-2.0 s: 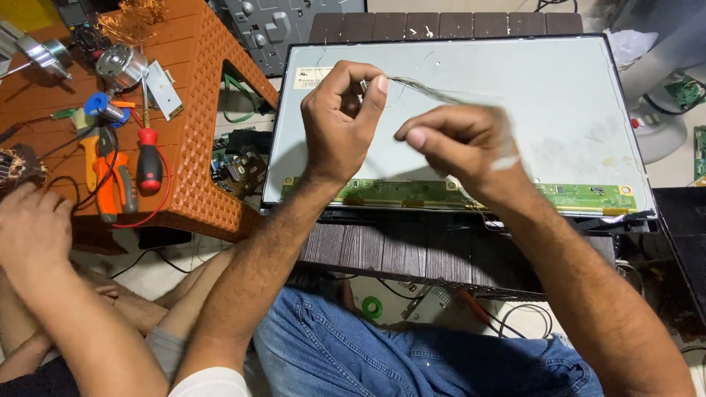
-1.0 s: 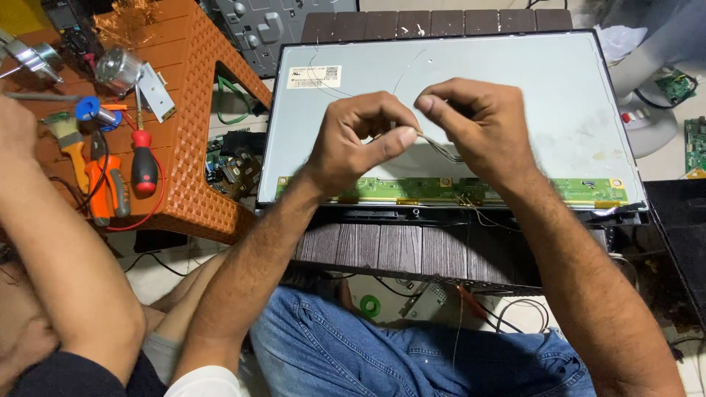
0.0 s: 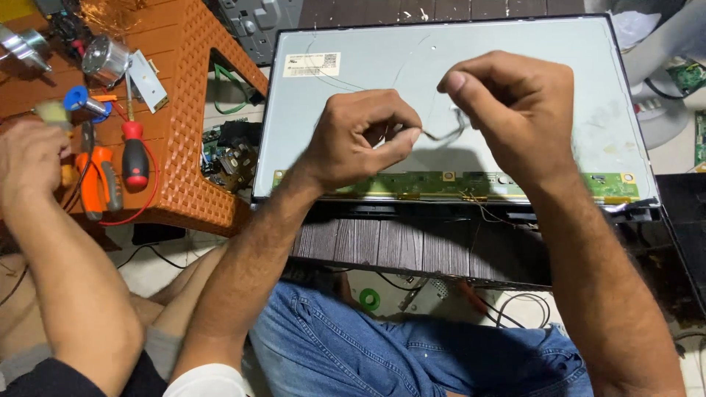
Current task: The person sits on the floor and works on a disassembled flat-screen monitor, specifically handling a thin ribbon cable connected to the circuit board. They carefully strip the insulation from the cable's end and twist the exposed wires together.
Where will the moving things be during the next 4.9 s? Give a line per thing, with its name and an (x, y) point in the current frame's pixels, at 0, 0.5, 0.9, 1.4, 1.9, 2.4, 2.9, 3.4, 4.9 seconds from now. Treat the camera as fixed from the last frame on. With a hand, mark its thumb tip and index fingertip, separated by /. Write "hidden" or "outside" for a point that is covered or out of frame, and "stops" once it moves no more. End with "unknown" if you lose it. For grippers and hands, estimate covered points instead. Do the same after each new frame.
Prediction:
thin multi-wire cable with white connectors: (446, 137) (442, 116) (428, 85) (449, 144) (442, 102) (454, 143) (420, 110) (469, 65) (415, 102)
left hand: (416, 133)/(415, 137) (384, 82)/(388, 81) (384, 78)/(385, 83) (412, 122)/(414, 125) (388, 79)/(389, 88) (418, 126)/(416, 133) (390, 81)/(392, 86) (401, 90)/(399, 100) (402, 101)/(399, 103)
right hand: (448, 74)/(443, 82) (393, 125)/(389, 139) (424, 108)/(415, 118) (425, 97)/(428, 113) (412, 134)/(401, 146) (441, 76)/(435, 90) (399, 122)/(394, 132) (440, 84)/(424, 90) (416, 109)/(408, 88)

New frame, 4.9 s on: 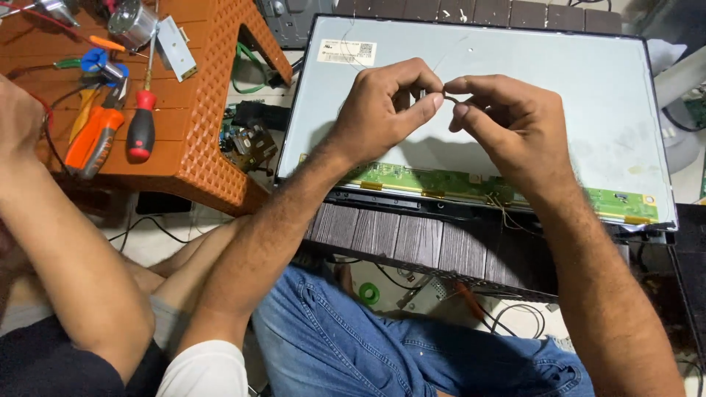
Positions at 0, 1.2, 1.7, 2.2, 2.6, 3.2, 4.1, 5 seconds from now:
thin multi-wire cable with white connectors: (455, 100) (456, 100) (455, 107) (457, 113) (457, 108) (454, 111) (443, 113) (482, 129)
left hand: (442, 98)/(439, 100) (442, 102)/(442, 102) (448, 113)/(452, 109) (448, 116)/(450, 110) (445, 109)/(447, 112) (446, 114)/(450, 116) (428, 119)/(431, 113) (446, 125)/(447, 128)
right hand: (455, 108)/(449, 86) (449, 110)/(453, 90) (457, 107)/(457, 112) (452, 112)/(457, 119) (460, 105)/(457, 113) (450, 112)/(460, 117) (448, 113)/(455, 118) (476, 89)/(475, 94)

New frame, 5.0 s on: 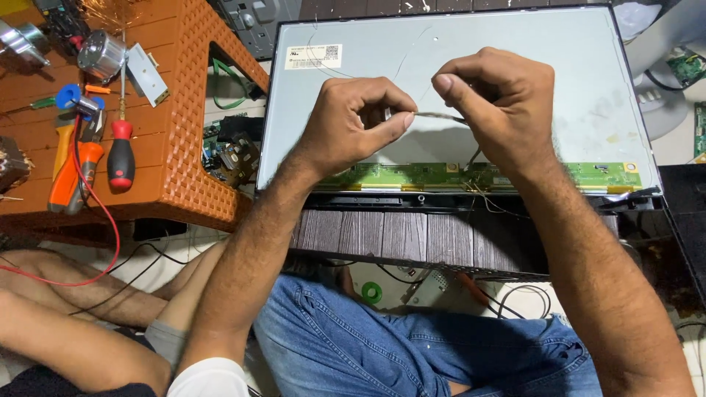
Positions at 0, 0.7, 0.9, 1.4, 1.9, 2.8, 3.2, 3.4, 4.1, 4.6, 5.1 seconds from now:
thin multi-wire cable with white connectors: (448, 117) (450, 121) (450, 121) (432, 92) (413, 94) (409, 98) (417, 87) (418, 86) (447, 107) (423, 102) (421, 88)
left hand: (412, 117)/(413, 120) (408, 111)/(422, 110) (413, 115)/(419, 116) (401, 91)/(401, 98) (404, 93)/(405, 100) (401, 101)/(399, 104) (403, 93)/(405, 89) (402, 92)/(402, 93) (410, 105)/(412, 106) (417, 115)/(415, 117) (408, 89)/(403, 98)
right hand: (436, 77)/(437, 82) (440, 78)/(440, 80) (438, 80)/(440, 86) (437, 91)/(443, 92) (418, 93)/(418, 103) (414, 96)/(416, 104) (423, 86)/(422, 90) (425, 84)/(426, 85) (420, 104)/(423, 102) (414, 99)/(420, 97) (424, 83)/(431, 88)

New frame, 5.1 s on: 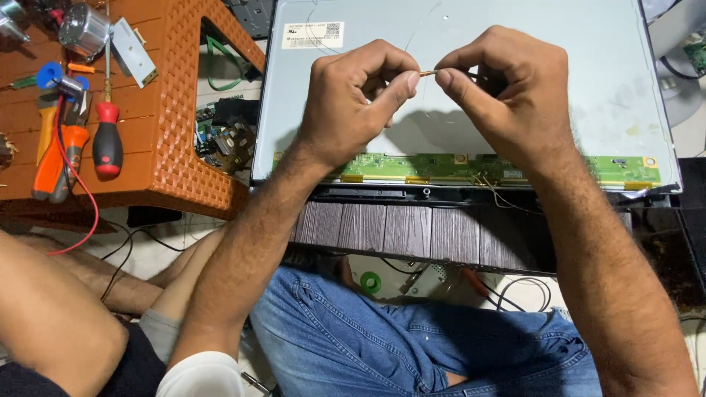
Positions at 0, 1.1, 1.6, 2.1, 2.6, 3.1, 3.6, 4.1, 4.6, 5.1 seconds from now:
thin multi-wire cable with white connectors: (432, 73) (449, 96) (453, 98) (439, 66) (445, 72) (432, 76) (433, 75) (431, 75) (429, 77) (433, 71)
left hand: (419, 74)/(413, 84) (407, 98)/(398, 100) (408, 100)/(399, 100) (409, 74)/(414, 63) (427, 79)/(428, 67) (417, 80)/(428, 77) (426, 80)/(430, 75) (422, 78)/(424, 79) (417, 77)/(418, 80) (412, 81)/(416, 75)
right hand: (436, 67)/(443, 73) (421, 86)/(428, 92) (424, 83)/(433, 93) (451, 61)/(453, 70) (434, 75)/(441, 58) (433, 73)/(438, 80) (430, 74)/(437, 75) (432, 71)/(438, 76) (432, 77)/(435, 81) (441, 69)/(443, 72)

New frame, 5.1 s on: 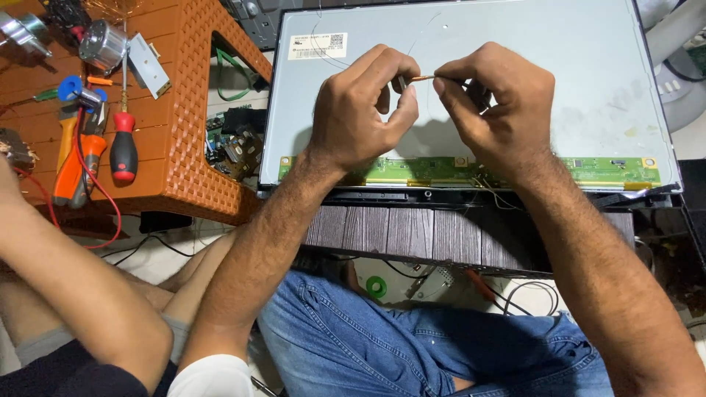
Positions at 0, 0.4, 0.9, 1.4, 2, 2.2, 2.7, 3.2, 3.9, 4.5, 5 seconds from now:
thin multi-wire cable with white connectors: (430, 77) (426, 84) (429, 81) (429, 86) (424, 90) (424, 90) (426, 88) (428, 86) (428, 92) stops
left hand: (410, 87)/(413, 82) (413, 88)/(415, 96) (415, 87)/(420, 94) (420, 101)/(420, 98) (413, 103)/(413, 106) (414, 103)/(412, 107) (418, 101)/(414, 95) (419, 94)/(416, 95) (421, 97)/(416, 103) (417, 101)/(412, 101) (410, 101)/(408, 98)
right hand: (438, 76)/(439, 79) (429, 84)/(433, 86) (432, 81)/(438, 83) (432, 83)/(434, 85) (422, 90)/(428, 90) (423, 90)/(427, 89) (431, 83)/(436, 84) (435, 83)/(436, 87) (428, 90)/(432, 96) stops

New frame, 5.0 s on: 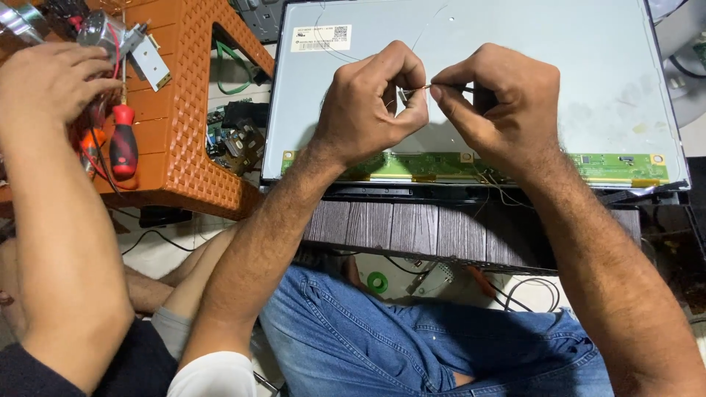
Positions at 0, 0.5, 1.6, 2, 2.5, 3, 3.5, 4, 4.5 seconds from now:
left hand: (418, 94)/(415, 90) (426, 90)/(429, 85) (424, 90)/(426, 93) (430, 86)/(429, 88) (424, 86)/(422, 91) (411, 91)/(416, 92) (422, 100)/(421, 85) (430, 75)/(430, 86) (431, 82)/(426, 91)

